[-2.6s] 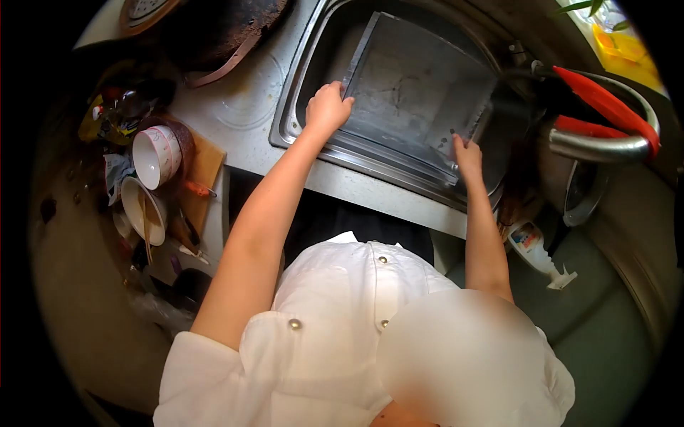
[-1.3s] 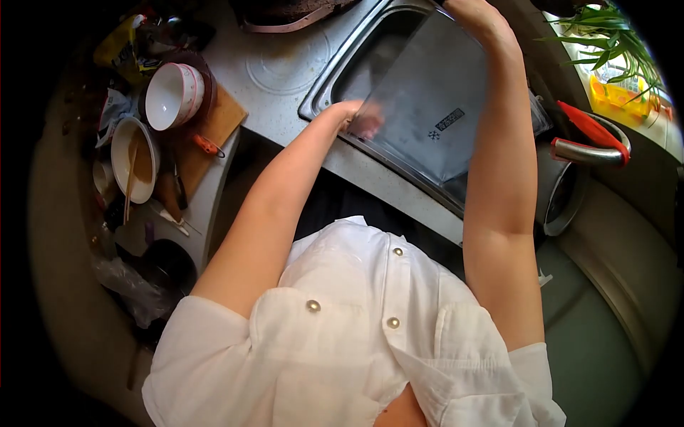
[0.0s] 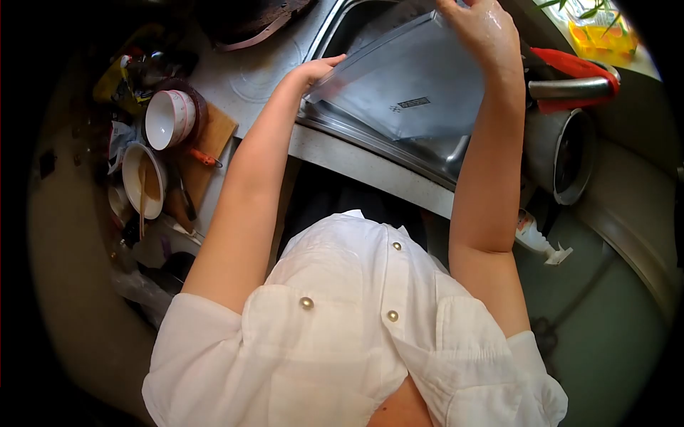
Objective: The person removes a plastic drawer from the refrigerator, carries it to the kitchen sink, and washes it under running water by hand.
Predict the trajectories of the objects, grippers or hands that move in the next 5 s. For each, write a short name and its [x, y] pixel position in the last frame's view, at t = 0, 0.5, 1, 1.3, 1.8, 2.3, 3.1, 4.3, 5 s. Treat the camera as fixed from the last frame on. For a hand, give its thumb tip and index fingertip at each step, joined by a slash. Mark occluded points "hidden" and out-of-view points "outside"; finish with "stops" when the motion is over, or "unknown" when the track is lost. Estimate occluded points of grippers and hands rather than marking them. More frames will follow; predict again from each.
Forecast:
clear plastic refrigerator drawer: [411, 80] [415, 68] [429, 83] [427, 82] [425, 88] [428, 87] [437, 91] [442, 95] [444, 88]
left hand: [344, 85]/[349, 61] [342, 75]/[343, 60] [343, 70]/[344, 63] [351, 78]/[348, 68] [353, 84]/[349, 71] [352, 86]/[348, 71] [367, 95]/[367, 74] [380, 102]/[378, 72] [369, 87]/[364, 69]
right hand: outside/[464, 2] [472, 79]/[501, 59] [475, 139]/[502, 118] [461, 144]/[485, 125] [455, 140]/[480, 121] [462, 143]/[483, 126] [465, 149]/[487, 132] [468, 147]/[490, 131] [472, 144]/[490, 130]

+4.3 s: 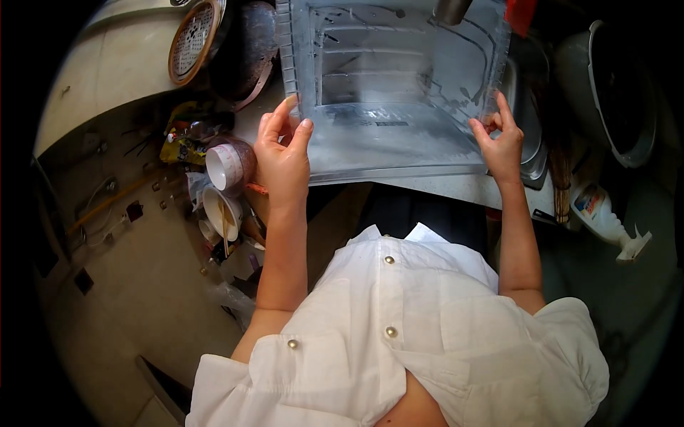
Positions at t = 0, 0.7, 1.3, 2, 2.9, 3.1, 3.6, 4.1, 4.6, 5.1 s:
clear plastic refrigerator drawer: [387, 80] [409, 67] [409, 68] [415, 65] [407, 62] [407, 62] [407, 62] [407, 62] [407, 62] [419, 73]
left hand: [311, 122]/[299, 98] [334, 102]/[325, 88] [336, 71]/[348, 79] [343, 71]/[356, 77] [414, 60]/[430, 63] [414, 59]/[429, 62] [425, 49]/[435, 50] [419, 40]/[426, 46] [371, 34]/[412, 37] [355, 91]/[341, 78]
right hand: [473, 122]/[496, 93] [484, 116]/[500, 91] [475, 105]/[489, 84] [475, 101]/[490, 82] outside [434, 39]/[426, 43] [409, 41]/[415, 56] [416, 57]/[410, 45] [419, 34]/[414, 12] [451, 7]/outside

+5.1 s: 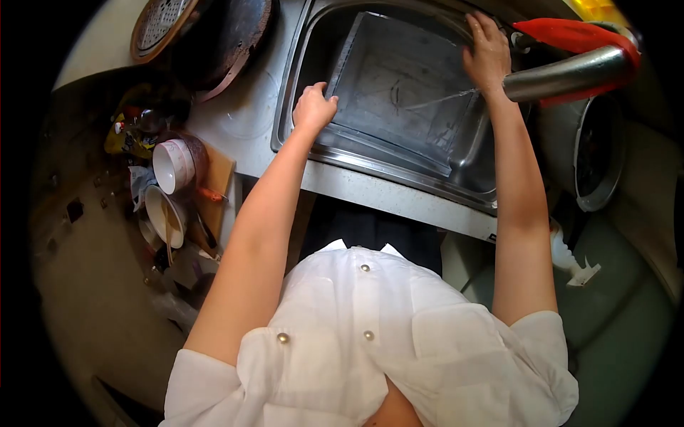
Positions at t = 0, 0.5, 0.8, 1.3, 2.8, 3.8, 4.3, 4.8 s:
clear plastic refrigerator drawer: [404, 92] [403, 84] [397, 77] [399, 81] [412, 103] [404, 83] [390, 81] [389, 68]
left hand: [334, 100]/[321, 82] [333, 102]/[329, 93] [331, 101]/[328, 94] [333, 100]/[328, 91] [321, 123]/[323, 109] [341, 96]/[341, 77] [346, 109]/[346, 79] [337, 68]/[357, 74]
right hand: [469, 42]/[469, 16] [394, 95]/[392, 72] [368, 101]/[364, 79] [395, 109]/[385, 97] [477, 174]/[499, 145] [361, 98]/[387, 18] [338, 14]/outside [295, 112]/[284, 25]

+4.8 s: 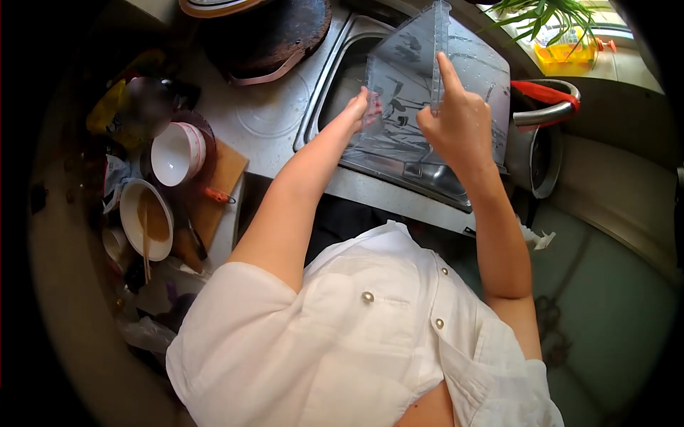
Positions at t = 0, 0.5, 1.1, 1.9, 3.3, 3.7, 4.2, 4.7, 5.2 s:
clear plastic refrigerator drawer: [427, 96] [438, 100] [422, 109] [400, 104] [405, 72] [419, 78] [455, 89] [539, 137] [602, 173]
left hand: [365, 87]/[377, 96] [370, 75]/[384, 84] [378, 120]/[369, 103] [359, 134]/[351, 120] [373, 129]/[376, 136] [385, 143]/[379, 155] [399, 159]/[387, 175] [447, 191]/[443, 203] [489, 213]/[460, 219]
right hand: [434, 111]/[444, 59] [436, 123]/[447, 66] [442, 30]/[443, 30] outside/[417, 6] [492, 217]/[509, 203] [497, 233]/[519, 223] [482, 241]/[514, 236] [480, 257]/[509, 254] [476, 262]/[504, 260]

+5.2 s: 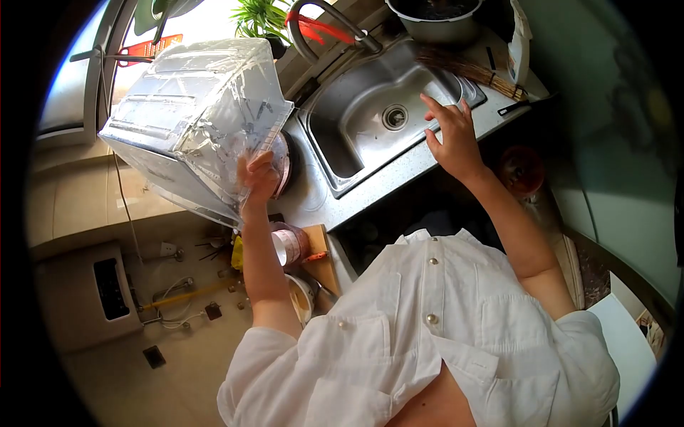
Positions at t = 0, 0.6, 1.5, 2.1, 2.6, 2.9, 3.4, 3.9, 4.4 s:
clear plastic refrigerator drawer: [198, 126] [189, 121] [238, 137] [263, 130] [262, 142] [248, 162] [217, 191] [253, 138] [240, 131]
left hand: [239, 157]/[250, 166] [247, 149]/[256, 143] [291, 170]/[286, 165] [296, 176]/[294, 162] [275, 206]/[256, 187] [281, 204]/[261, 186] [276, 185]/[293, 160] [277, 173]/[285, 145] [279, 163]/[284, 136]
right hand: [430, 132]/[424, 97] [293, 131]/[264, 87] [289, 119]/[295, 85] [296, 131]/[306, 96] [276, 78]/[270, 58] [234, 129]/[220, 115] [209, 159]/[184, 172] [201, 164]/[194, 178] [212, 186]/[204, 198]

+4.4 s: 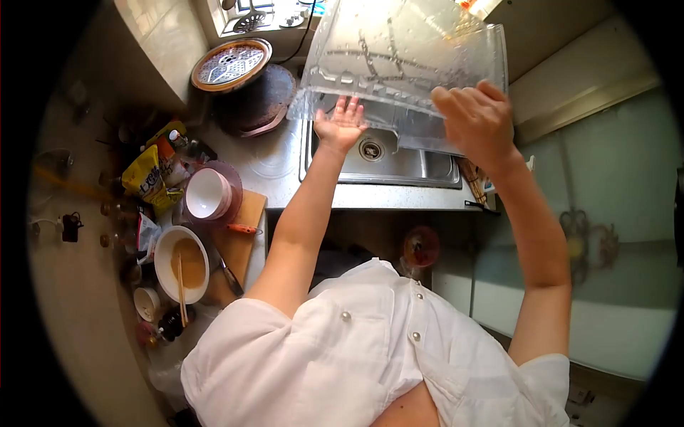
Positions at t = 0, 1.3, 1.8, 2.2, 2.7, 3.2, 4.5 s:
clear plastic refrigerator drawer: [404, 69] [380, 59] [372, 54] [425, 76] [405, 78] [443, 78] [462, 101]
left hand: [316, 111]/[346, 96] [327, 78]/[344, 70] [343, 91]/[354, 79] [353, 90]/[377, 84] [334, 99]/[362, 87] [338, 99]/[369, 94] [350, 57]/[383, 63]
right hand: [445, 100]/[441, 99] [439, 131]/[442, 132] [445, 147]/[451, 157] [448, 128]/[444, 125] [427, 114]/[428, 111] [470, 95]/[475, 100] [540, 117]/[543, 108]

